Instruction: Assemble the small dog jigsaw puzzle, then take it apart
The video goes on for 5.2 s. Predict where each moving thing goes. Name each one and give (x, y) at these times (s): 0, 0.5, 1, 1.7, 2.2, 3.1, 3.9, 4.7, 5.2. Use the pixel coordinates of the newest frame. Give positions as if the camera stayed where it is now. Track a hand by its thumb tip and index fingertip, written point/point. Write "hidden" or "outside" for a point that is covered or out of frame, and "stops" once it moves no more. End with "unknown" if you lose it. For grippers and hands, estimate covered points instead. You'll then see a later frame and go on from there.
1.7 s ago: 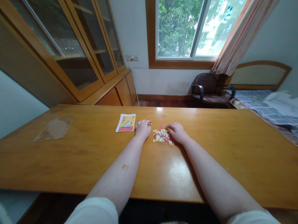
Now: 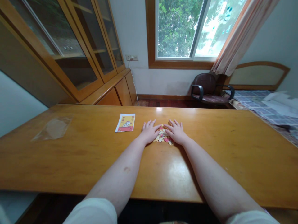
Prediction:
left hand: (160, 131)/(161, 126) (158, 128)/(157, 124) (147, 126)/(149, 124) (149, 129)/(153, 130) (154, 129)/(160, 127) (158, 132)/(164, 130) (158, 131)/(163, 129) stops
right hand: (165, 130)/(164, 126) (164, 132)/(162, 129) (163, 132)/(160, 128) (171, 124)/(168, 125) (167, 128)/(163, 126) (170, 124)/(167, 128) (170, 124)/(167, 125) (172, 123)/(168, 128) (172, 123)/(169, 125)

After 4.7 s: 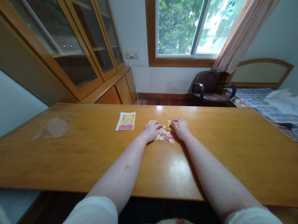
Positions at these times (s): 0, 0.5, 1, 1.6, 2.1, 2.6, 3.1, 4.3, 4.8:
left hand: (159, 129)/(163, 127) (160, 130)/(163, 126) (159, 130)/(163, 129) (160, 130)/(163, 125) (155, 127)/(158, 124) (162, 131)/(163, 131) (156, 127)/(160, 128) (155, 128)/(160, 131) (156, 129)/(159, 132)
right hand: (172, 121)/(169, 126) (173, 121)/(170, 123) (172, 122)/(169, 129) (169, 125)/(165, 128) (164, 132)/(164, 131) (164, 131)/(164, 132) (164, 131)/(162, 133) (168, 125)/(166, 127) (164, 130)/(161, 131)

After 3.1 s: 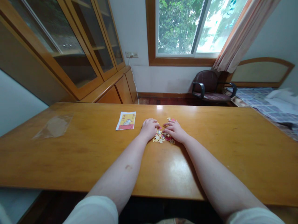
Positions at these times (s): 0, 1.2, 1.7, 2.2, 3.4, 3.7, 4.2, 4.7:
right hand: (164, 130)/(162, 132) (168, 125)/(166, 127) (165, 129)/(161, 131) (164, 129)/(162, 130) (164, 129)/(161, 130) (166, 127)/(162, 127) (166, 134)/(168, 133) (168, 127)/(168, 127)

